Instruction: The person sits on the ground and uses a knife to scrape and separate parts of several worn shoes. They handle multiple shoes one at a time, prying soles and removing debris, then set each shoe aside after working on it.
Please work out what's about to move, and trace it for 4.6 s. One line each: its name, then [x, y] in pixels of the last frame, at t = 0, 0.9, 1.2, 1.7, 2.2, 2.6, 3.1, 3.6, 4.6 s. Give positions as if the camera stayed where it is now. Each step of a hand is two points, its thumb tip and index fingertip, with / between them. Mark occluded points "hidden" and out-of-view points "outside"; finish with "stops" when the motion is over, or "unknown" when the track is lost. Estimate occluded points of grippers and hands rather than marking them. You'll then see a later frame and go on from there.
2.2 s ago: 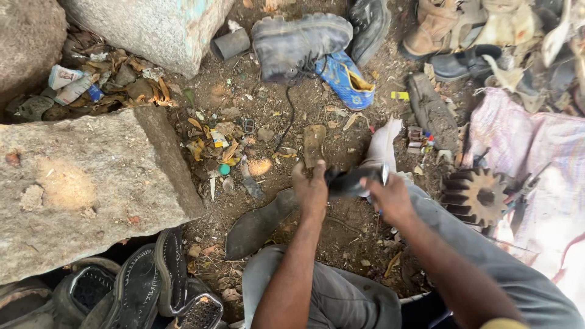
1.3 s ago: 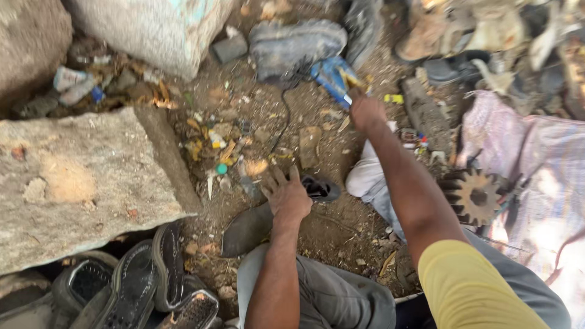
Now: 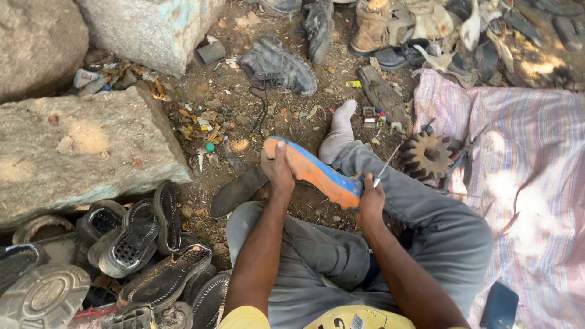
knife with blue handle: [378, 178] [387, 176] [409, 182] [345, 164] [304, 65] [347, 170] [350, 190] [177, 23] [295, 90]
blue shoe with orange sole: [314, 172] [325, 174] [289, 129] hidden hidden hidden hidden hidden hidden
dusty grey lace-up boot: [277, 68] [277, 68] [277, 68] [277, 68] [277, 68] [299, 146] [313, 150] hidden hidden
left hand: [280, 144]/[282, 152] [293, 151]/[290, 149] [238, 88]/[234, 88] [239, 104]/[246, 108] [280, 122]/[277, 123] [251, 113]/[261, 110] [246, 134]/[247, 135] [266, 121]/[267, 124] [284, 126]/[283, 126]
right hand: [369, 176]/[363, 176] [371, 178]/[368, 174] [397, 179]/[394, 174] [333, 173]/[332, 171] [288, 81]/[304, 75] [338, 152]/[335, 161] [344, 177]/[337, 185] [167, 27]/[179, 42] [284, 100]/[282, 101]

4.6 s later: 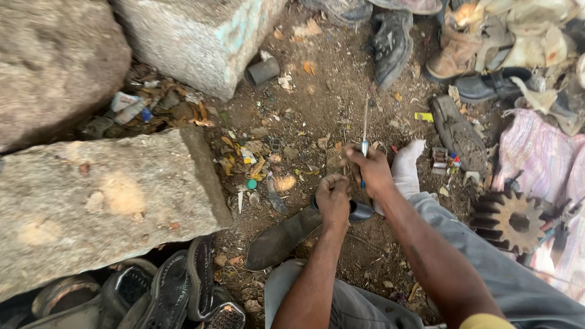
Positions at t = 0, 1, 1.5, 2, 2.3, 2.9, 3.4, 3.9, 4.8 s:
knife with blue handle: [365, 142] [382, 185] [389, 263] [438, 293] [412, 282] [402, 283] [402, 270] [413, 125] [436, 168]
dusty black low shoe: [391, 48] [353, 134] [356, 215] [348, 238] hidden hidden hidden hidden hidden
left hand: [344, 181]/[343, 179] [336, 176]/[331, 179] [372, 237]/[349, 202] [346, 246]/[340, 234] outside [247, 260]/[249, 256] [276, 270]/[269, 259] [258, 264]/[253, 246] [269, 246]/[255, 243]
right hand: [350, 153]/[347, 152] [374, 170]/[369, 171] [383, 250]/[373, 261] [425, 295]/[414, 291] [402, 288]/[394, 285] [395, 296]/[392, 297] [397, 283]/[392, 280] [416, 139]/[424, 134] [431, 178]/[437, 178]

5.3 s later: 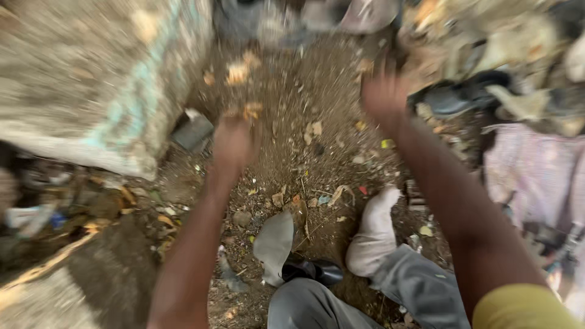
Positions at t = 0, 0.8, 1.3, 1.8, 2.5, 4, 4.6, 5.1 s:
knife with blue handle: hidden hidden [324, 54] [316, 92] [372, 71] [344, 167] hidden hidden
worn dark grey sneaker: [261, 23] [262, 172] [274, 174] [275, 177] [281, 172] [279, 158] [287, 158] [287, 151]
brown strap sandal: [352, 15] [352, 15] [319, 29] [322, 79] [352, 254] stops
tan lace-up boot: [422, 55] [422, 55] [422, 55] [422, 55] [393, 58] [319, 161] stops
black strap shoe: [462, 95] [462, 95] [462, 95] [462, 95] [462, 95] [339, 192] [351, 222] [351, 222]
left hand: [257, 127]/[248, 127] [266, 181]/[254, 182] [285, 205]/[267, 211] [284, 202]/[271, 215] [278, 187]/[271, 201] [275, 181]/[271, 197] [274, 187]/[271, 205] [273, 190]/[269, 206]
right hand: [372, 94]/[375, 89] [376, 164]/[367, 155] [331, 65]/[331, 50] [337, 109]/[339, 108] [379, 80]/[384, 76] [351, 192]/[346, 175] [465, 59]/[470, 59] [470, 75]/[470, 73]

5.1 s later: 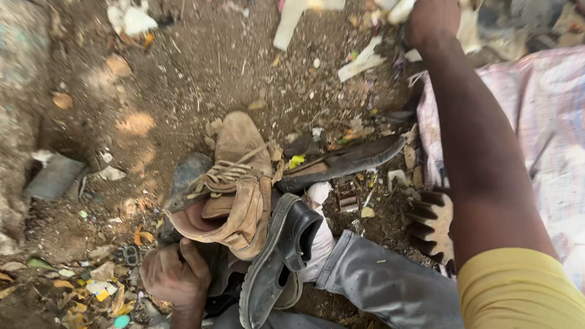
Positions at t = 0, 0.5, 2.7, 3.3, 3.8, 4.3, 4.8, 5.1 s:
knife with blue handle: hidden hidden hidden [447, 136] [379, 94] [399, 61] [369, 228] [348, 260]
worn dark grey sneaker: [187, 187] [199, 187] [193, 195] [185, 202] [183, 201] [186, 194] [179, 229] [179, 229]
dusty grey slip-on shoe: hidden hidden hidden [361, 115] [360, 102] [372, 81] [348, 272] [343, 317]
left hand: [182, 240]/[183, 257] [189, 247]/[189, 258] [190, 243]/[188, 260] [188, 234]/[188, 252] [188, 227]/[188, 244] [189, 218]/[190, 234] [321, 286]/[283, 227] outside/[284, 269]
right hand: [421, 14]/[422, 10] [392, 40]/[393, 31] unknown

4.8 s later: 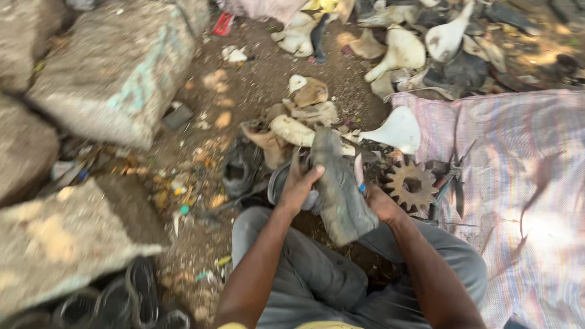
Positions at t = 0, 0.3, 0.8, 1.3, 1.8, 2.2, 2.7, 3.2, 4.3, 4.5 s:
knife with blue handle: [360, 178] [342, 188] [384, 161] [349, 172] [340, 176] [357, 190] [368, 176] [382, 163] [341, 137] [337, 135]
black strap shoe: [282, 186] [282, 186] [282, 186] [282, 186] [275, 166] [286, 163] [296, 193] hidden [303, 199] [303, 199]
flat dark worn shoe sole: [343, 141] [343, 141] [343, 141] [343, 141] [343, 141] [343, 141] [343, 141] [343, 141] [343, 141] [314, 124]
dusty grey slip-on shoe: [340, 187] [333, 210] [298, 205] hidden hidden hidden hidden hidden hidden hidden
cream bicycle saddle shell: [302, 133] [302, 133] [302, 133] [302, 133] [302, 133] [302, 133] [302, 133] [310, 110] hidden hidden
left hand: [319, 169]/[300, 149] [306, 190]/[298, 168] [280, 169]/[233, 150] [211, 148]/[193, 144] [261, 178]/[251, 170] [277, 179]/[265, 172] [284, 206]/[267, 196] [323, 142]/[293, 126] [256, 173]/[252, 171] [259, 172]/[254, 171]
right hand: [355, 202]/[353, 199] [355, 209]/[358, 208] [384, 184]/[385, 181] [353, 189]/[365, 192] [345, 198]/[352, 192] [357, 211]/[361, 214] [367, 193]/[366, 196] [378, 183]/[375, 177] [373, 113]/[380, 105] [347, 151]/[352, 142]

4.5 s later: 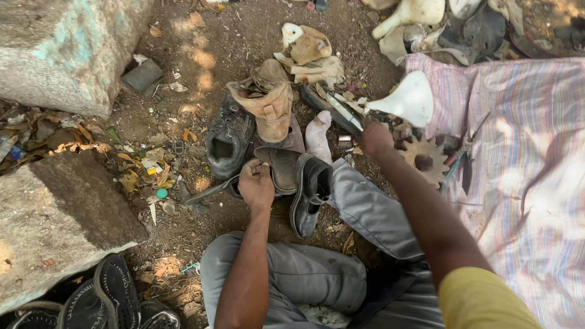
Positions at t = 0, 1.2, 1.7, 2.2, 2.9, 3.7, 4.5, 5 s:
knife with blue handle: [351, 119] [392, 165] [397, 166] [352, 201] [327, 228] [328, 234] [312, 214] [311, 219]
black strap shoe: [310, 194] [310, 194] [304, 200] [266, 220] [282, 213] [281, 196] stops
flat dark worn shoe sole: [331, 108] [382, 150] [370, 147] [360, 142] stops
left hand: [265, 164]/[258, 161] [276, 174]/[272, 173] [303, 221]/[293, 215] [305, 232]/[292, 227] [285, 236]/[285, 231] [290, 210]/[291, 207] [290, 216]/[291, 211] [294, 214]/[293, 212]
right hand: [361, 139]/[367, 129] [392, 187]/[410, 186] [384, 188]/[395, 196] [350, 217]/[366, 220] [335, 251]/[339, 251] [334, 254]/[337, 242] [319, 227]/[320, 220] [319, 238]/[322, 226]

